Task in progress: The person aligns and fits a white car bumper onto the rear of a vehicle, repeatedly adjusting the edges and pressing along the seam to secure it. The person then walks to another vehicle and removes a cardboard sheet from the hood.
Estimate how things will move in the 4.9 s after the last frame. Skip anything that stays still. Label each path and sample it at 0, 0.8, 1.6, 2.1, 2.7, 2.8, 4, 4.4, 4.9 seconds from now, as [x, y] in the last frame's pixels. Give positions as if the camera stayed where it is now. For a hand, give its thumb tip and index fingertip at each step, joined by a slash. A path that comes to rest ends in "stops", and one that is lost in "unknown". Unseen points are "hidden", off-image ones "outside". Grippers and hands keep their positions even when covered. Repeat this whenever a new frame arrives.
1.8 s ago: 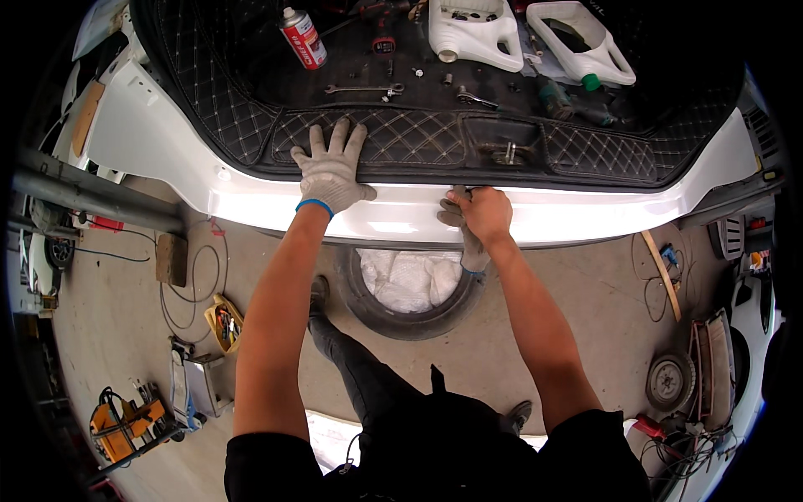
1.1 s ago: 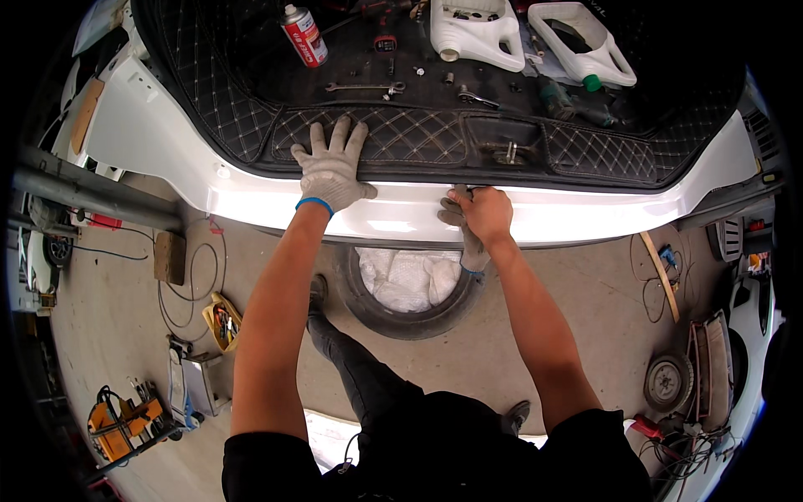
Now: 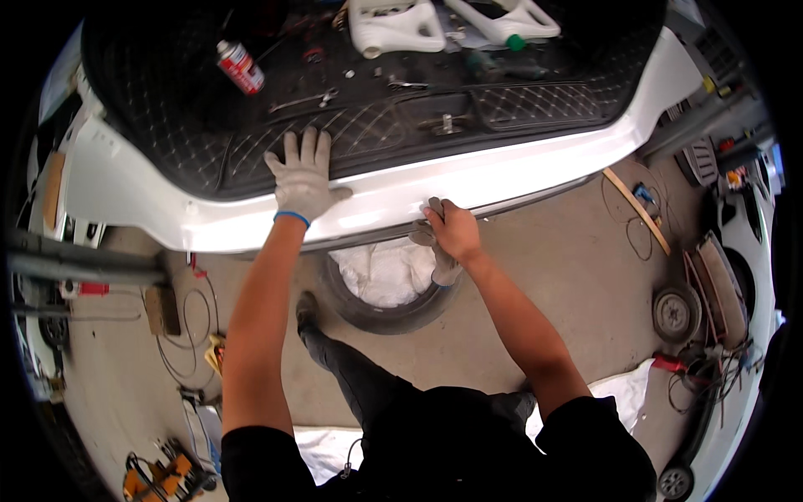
white rear bumper: [395, 201] [423, 190] [377, 214] [361, 230] [347, 226] [351, 224] [238, 222] [285, 227] [271, 231]
grey work glove with blue cuff: [438, 247] [438, 259] [285, 380] [118, 286] [59, 214] [59, 211] [80, 206] hidden hidden
left hand: [345, 191]/[318, 133] [378, 241]/[356, 209] [283, 377]/[285, 374] [119, 282]/[122, 279] [62, 202]/[58, 197] [64, 197]/[60, 191] [88, 206]/[86, 175] [84, 208]/[83, 186] [79, 198]/[76, 178]
right hand: [425, 209]/[441, 213] [429, 228]/[435, 222] [482, 229]/[473, 225] [473, 246]/[459, 238] [432, 226]/[424, 224] [429, 228]/[422, 226] [291, 257]/[286, 252] [301, 268]/[304, 264] [295, 266]/[292, 263]

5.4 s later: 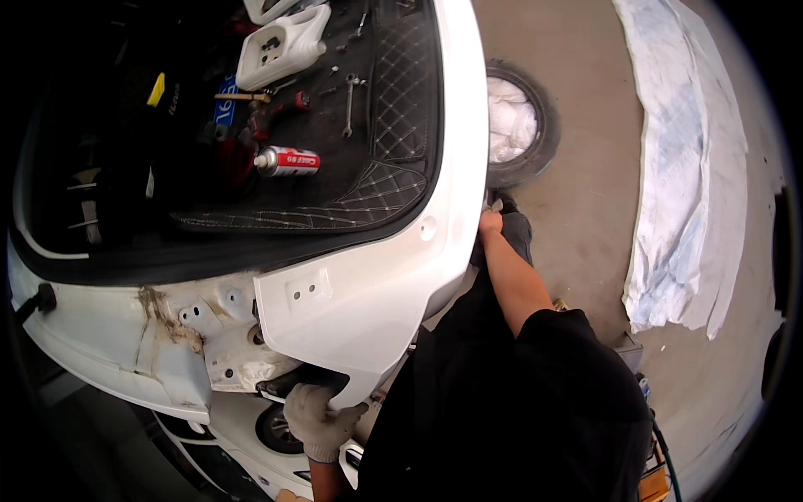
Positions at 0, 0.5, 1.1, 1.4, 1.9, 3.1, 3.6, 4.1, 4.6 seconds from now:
white rear bumper: [462, 169] [463, 141] [468, 95] [441, 163] [349, 228] [363, 375] [364, 369] [378, 353] [336, 399]
grey work glove with blue cuff: hidden hidden hidden [361, 400] hidden hidden hidden hidden [251, 390]
left hand: [358, 406]/[331, 396] [337, 402]/[317, 401] [346, 388]/[314, 388] [372, 389]/[328, 384] [330, 364]/[319, 377] [309, 374]/[315, 391] [297, 388]/[282, 389] [270, 347]/[274, 341] [251, 380]/[235, 379]
right hand: [485, 202]/[490, 204] [490, 150]/[493, 153] [491, 153]/[488, 144] [431, 253]/[421, 252] [402, 274]/[400, 270] [392, 322]/[390, 296] [403, 269]/[402, 254] [404, 270]/[409, 245] [396, 290]/[403, 267]

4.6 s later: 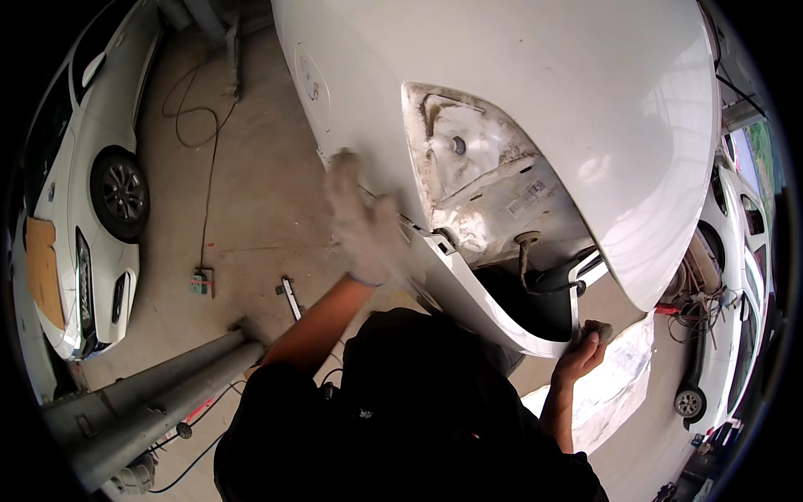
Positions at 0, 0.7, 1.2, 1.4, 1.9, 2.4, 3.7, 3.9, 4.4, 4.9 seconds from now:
white rear bumper: [521, 339] [524, 338] [524, 337] [521, 341] [534, 343] [535, 345] [555, 352] [607, 337] [586, 298] [568, 244]
grey work glove with blue cuff: [345, 188] [350, 163] hidden hidden hidden hidden [404, 183] [433, 242] [460, 345] [467, 383]
left hand: [375, 190]/[349, 155] [372, 162]/[351, 131] [322, 149]/[315, 141] [311, 158]/[299, 150] [283, 151]/[276, 157] [302, 145]/[297, 149] [437, 209]/[408, 159] [470, 268]/[452, 217] [462, 351]/[462, 325] [472, 386]/[463, 370]
right hand: [597, 331]/[587, 323] [601, 332]/[591, 322] [603, 336]/[595, 325] [607, 338]/[598, 328] [610, 335]/[601, 329] [616, 343]/[605, 336] [592, 331]/[586, 325] [585, 342]/[580, 335] [561, 308]/[561, 301] [550, 269]/[548, 275]

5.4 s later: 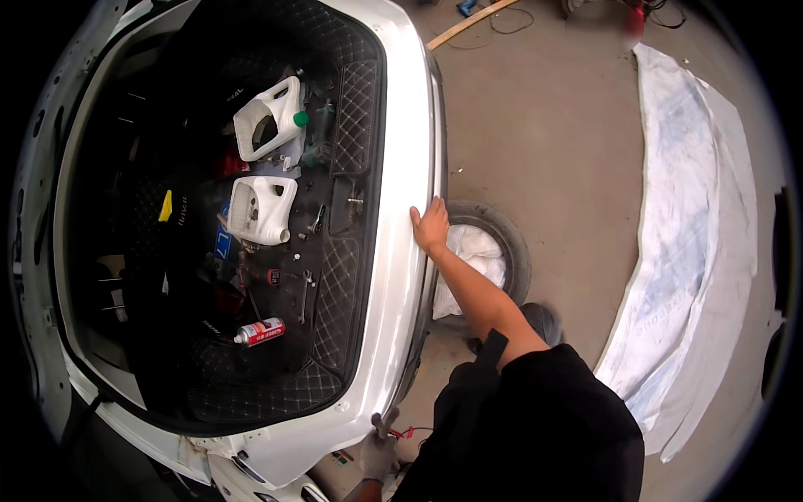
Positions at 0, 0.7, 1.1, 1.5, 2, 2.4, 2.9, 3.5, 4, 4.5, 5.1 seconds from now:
white rear bumper: [408, 226] [403, 179] [405, 174] [406, 174] [413, 184] [410, 177] [403, 266] stops
grey work glove with blue cuff: [384, 430] [370, 244] [375, 229] [376, 233] [382, 243] [429, 198] [576, 187] [641, 232] [576, 137] [613, 181] [670, 255]
left hand: [391, 437]/[384, 433] [373, 249]/[353, 250] [374, 232]/[356, 230] [377, 234]/[356, 232] [382, 247]/[358, 243] [428, 188]/[403, 197] [578, 177]/[567, 196] [639, 224]/[641, 239] [571, 128]/[576, 148] [617, 166]/[623, 190] [673, 251]/[675, 254]
right hand: [409, 216]/[435, 202] [400, 159]/[425, 140] [402, 141]/[425, 120] [402, 126]/[424, 106] [411, 106]/[428, 95] [428, 114]/[435, 111] [477, 108]/[479, 109] [404, 100]/[411, 98] [400, 111]/[407, 110] [547, 153]/[542, 148] [515, 164]/[513, 152]

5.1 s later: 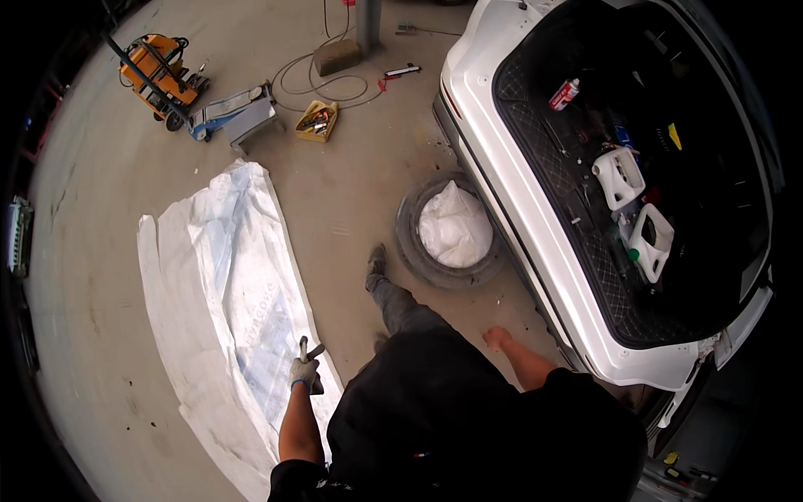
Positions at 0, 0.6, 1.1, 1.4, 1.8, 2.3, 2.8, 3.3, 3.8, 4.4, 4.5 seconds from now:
grey work glove with blue cuff: [311, 360] [288, 198] [352, 82] [391, 97] [336, 121] [401, 179] [502, 281] [516, 335] [527, 388] [583, 367] [606, 351]
left hand: [313, 364]/[305, 364] [291, 201]/[287, 206] [350, 84]/[348, 82] [388, 95]/[388, 96] [337, 124]/[336, 126] [361, 121]/[359, 122] [496, 272]/[503, 272] [477, 270]/[484, 269] [525, 385]/[526, 392] [579, 372]/[580, 371] [601, 364]/[603, 360]
right hand: [480, 333]/[485, 340] [404, 135]/[407, 145] [448, 239]/[445, 247] [393, 271]/[385, 283] [459, 175]/[455, 189] [420, 281]/[412, 288] [256, 314]/[247, 304] [478, 396]/[472, 397] [572, 402]/[573, 406] [659, 418]/[652, 403] [674, 409]/[670, 394]

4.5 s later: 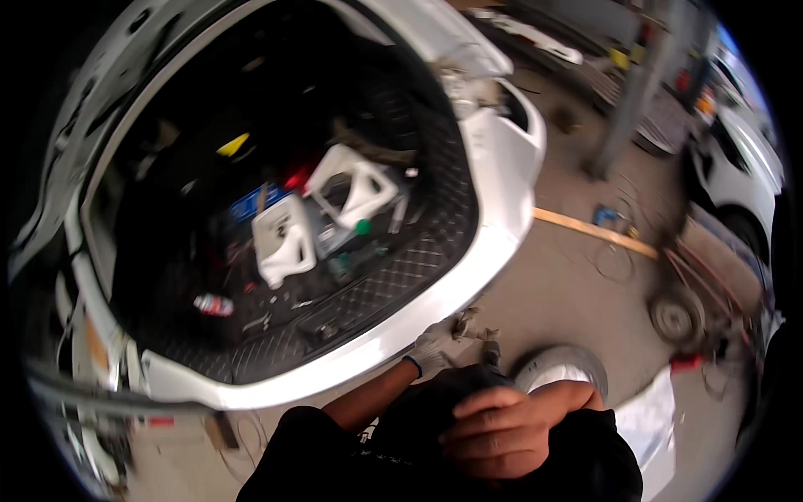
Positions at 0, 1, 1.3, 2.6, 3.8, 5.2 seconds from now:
grey work glove with blue cuff: [464, 326] [311, 482] outside outside outside outside
left hand: [477, 343]/[478, 321] [311, 480]/[306, 474] outside outside outside outside
right hand: [479, 480]/[461, 462] [298, 473]/[295, 466] outside outside outside outside

